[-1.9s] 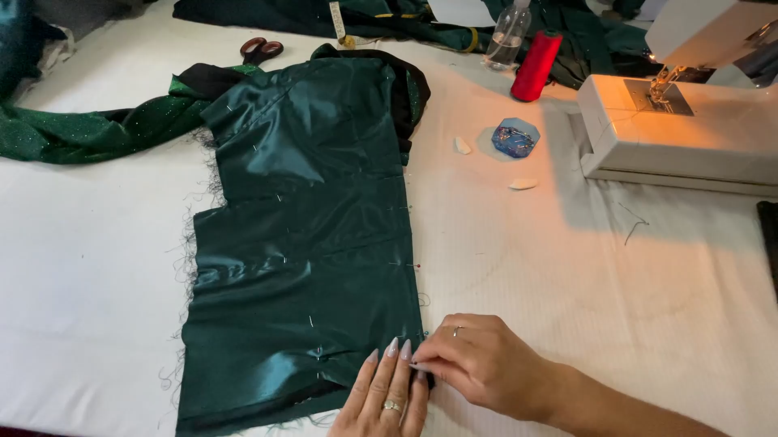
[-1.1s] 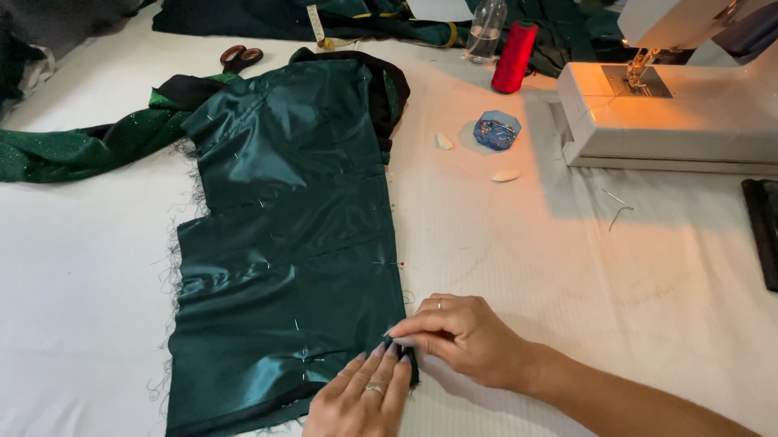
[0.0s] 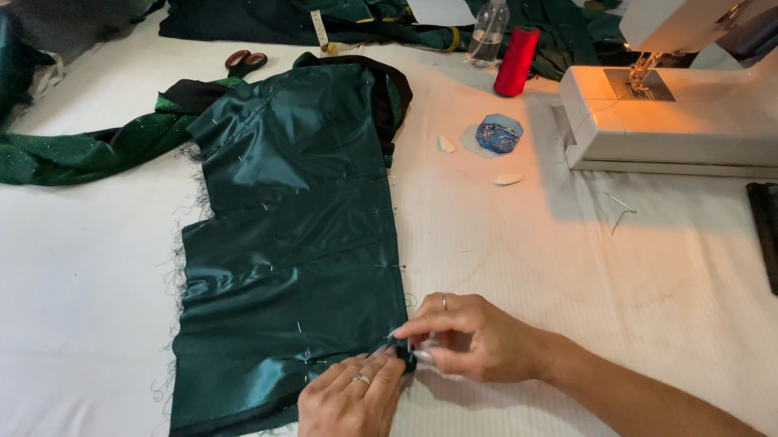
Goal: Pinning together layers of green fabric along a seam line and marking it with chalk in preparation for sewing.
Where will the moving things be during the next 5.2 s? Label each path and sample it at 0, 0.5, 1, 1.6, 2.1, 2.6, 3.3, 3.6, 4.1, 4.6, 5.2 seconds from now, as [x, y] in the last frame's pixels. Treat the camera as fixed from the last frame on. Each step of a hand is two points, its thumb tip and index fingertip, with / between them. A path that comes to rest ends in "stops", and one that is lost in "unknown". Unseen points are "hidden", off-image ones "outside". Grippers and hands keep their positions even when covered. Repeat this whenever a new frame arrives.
dark green satin garment piece: [295, 249] [292, 250] [294, 247] [294, 248] [294, 249] [283, 249] [266, 249] [266, 250] [259, 256] [263, 254] [264, 252]
left hand: [404, 360]/[400, 360] [393, 357]/[390, 351] [395, 348]/[389, 363] [392, 360]/[391, 363] [405, 386]/[403, 370] unknown
right hand: [422, 354]/[394, 337] [414, 347]/[409, 345] [427, 361]/[426, 363] [412, 360]/[411, 360] [414, 376]/[406, 362] [417, 362]/[390, 313] [380, 336]/[360, 322] [320, 362]/[309, 355] [327, 344]/[330, 347] [308, 365]/[322, 327] [321, 326]/[326, 329]

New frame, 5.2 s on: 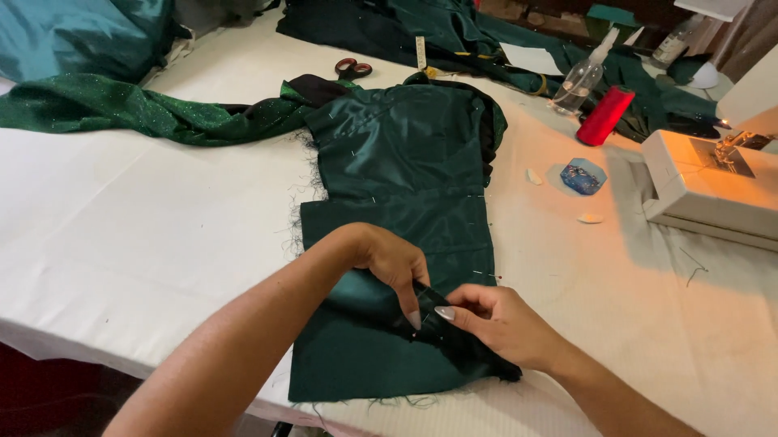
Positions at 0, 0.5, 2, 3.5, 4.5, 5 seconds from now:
silver sewing pin: [413, 334] hidden [461, 322] hidden [438, 335] [445, 339]
left hand: [416, 324]/[420, 322] [422, 306]/[424, 314] [422, 307]/[426, 314] [406, 322]/[421, 315] [442, 309]/[440, 313] [444, 306]/[442, 312]
right hand: [443, 310]/[440, 316] [418, 330]/[413, 328] [472, 317]/[459, 324] [446, 344]/[445, 333] [440, 332]/[455, 327] [447, 342]/[456, 337]

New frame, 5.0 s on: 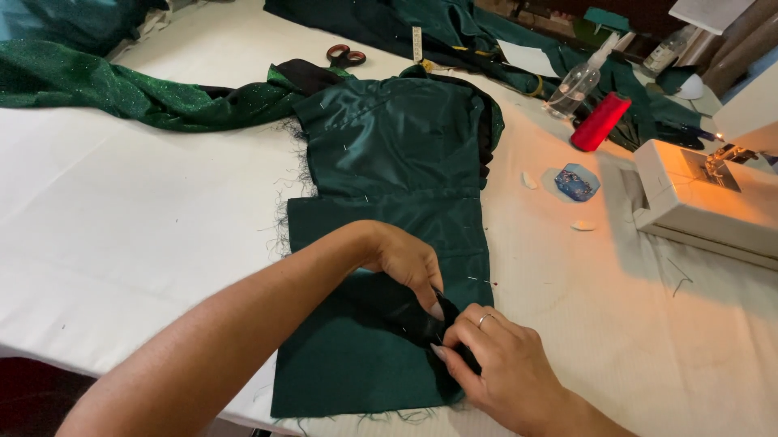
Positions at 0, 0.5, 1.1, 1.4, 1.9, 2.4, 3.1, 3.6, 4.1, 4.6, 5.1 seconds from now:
red-headed sewing pin: hidden hidden hidden hidden hidden hidden hidden hidden hidden [441, 385] [417, 348]
left hand: [438, 315]/[435, 320] [439, 314]/[442, 318] [443, 312]/[452, 309] [442, 309]/[451, 308] [440, 311]/[453, 310] [440, 308]/[454, 306] [439, 308]/[454, 306] [417, 343]/[430, 327] [373, 403]/[350, 409] [376, 416]/[378, 394] [409, 393]/[419, 387]
right hand: [439, 351]/[448, 346] [447, 360]/[454, 356] [443, 351]/[446, 342] [441, 354]/[440, 338] [438, 353]/[438, 338] [436, 350]/[438, 340] [436, 348]/[439, 339] [461, 375]/[478, 326] [490, 397]/[476, 381] [452, 417]/[433, 391] [427, 379]/[413, 353]

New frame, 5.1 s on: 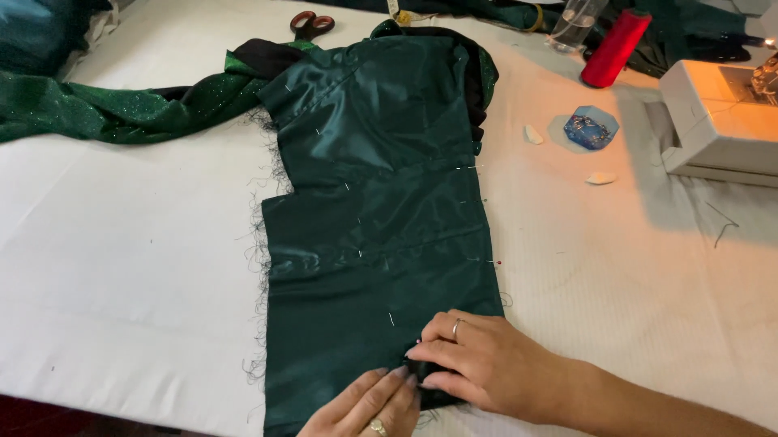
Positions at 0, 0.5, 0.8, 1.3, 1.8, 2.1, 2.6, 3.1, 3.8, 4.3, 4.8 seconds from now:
red-headed sewing pin: [417, 344] [421, 323] [497, 299] [477, 259] [465, 268] [457, 273] [444, 282] stops
silver sewing pin: [413, 364] [413, 364] [413, 364] [413, 364] [413, 364] [413, 364] [413, 364] [413, 364] [413, 364] [417, 370] [467, 430]
left hand: [408, 399]/[418, 391] [407, 426]/[415, 412] outside/[371, 424] [421, 400]/[415, 383] [402, 422]/[409, 403] [409, 395]/[397, 348] [423, 423]/[416, 343] [391, 374]/[424, 346] [413, 330]/[413, 338] [413, 329]/[402, 343] [411, 382]/[415, 373]
right hand: [427, 381]/[410, 354] [434, 379]/[408, 333] [520, 310]/[495, 302] [497, 273]/[488, 265] [385, 333]/[363, 276] [388, 360]/[362, 280] [450, 414]/[451, 383] [462, 365]/[458, 355] [421, 366]/[432, 343] [423, 362]/[432, 350] [492, 426]/[507, 424]

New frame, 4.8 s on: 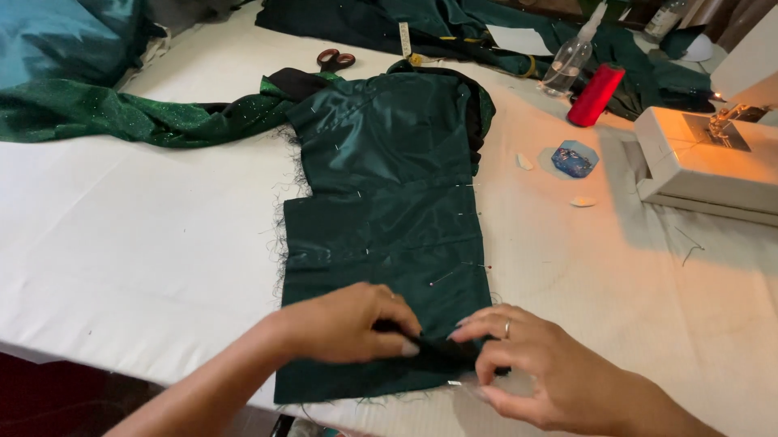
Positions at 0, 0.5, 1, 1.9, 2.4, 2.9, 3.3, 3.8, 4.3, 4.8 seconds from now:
silver sewing pin: [456, 384] [454, 390] [459, 355] [469, 294] [435, 340] [417, 333] [417, 330] [416, 336] stops
left hand: [410, 352]/[412, 348] [411, 416]/[387, 400] [407, 417]/[411, 388] [414, 384]/[416, 375] [410, 384]/[400, 379] [394, 385]/[392, 381] [386, 379]/[386, 376] [384, 356]/[385, 357] [378, 367]/[386, 366] [352, 374]/[401, 360]
right hand: [478, 390]/[490, 388] [472, 410]/[483, 400] outside/[489, 432] [474, 298]/[489, 287] [457, 362]/[435, 352] [424, 412]/[420, 350] [422, 406]/[423, 348] [432, 360]/[421, 355] [429, 380]/[422, 354] [429, 375]/[421, 352]

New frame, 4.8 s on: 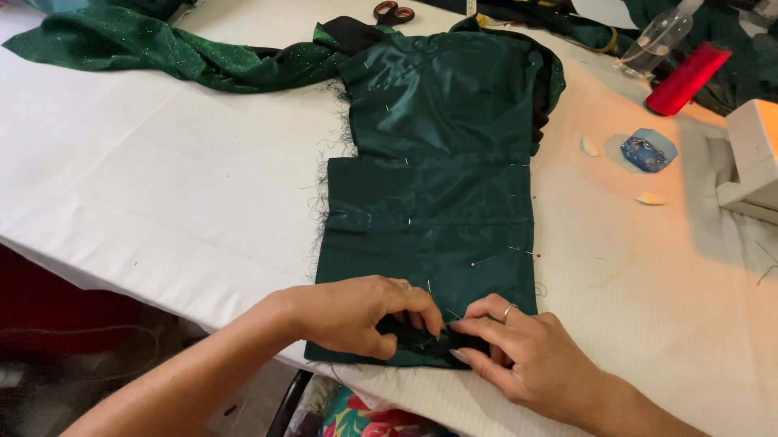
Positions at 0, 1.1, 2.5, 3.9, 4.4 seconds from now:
silver sewing pin: [455, 316] [457, 313] [461, 315] [478, 310] [478, 310]
left hand: [386, 343]/[438, 337] [399, 355]/[418, 349] [444, 319]/[427, 332] [471, 276]/[469, 279] [470, 273]/[467, 275]
right hand: [461, 356]/[455, 331] [463, 359]/[458, 331] [462, 364]/[457, 332] [498, 345]/[475, 328] [494, 340]/[472, 327]

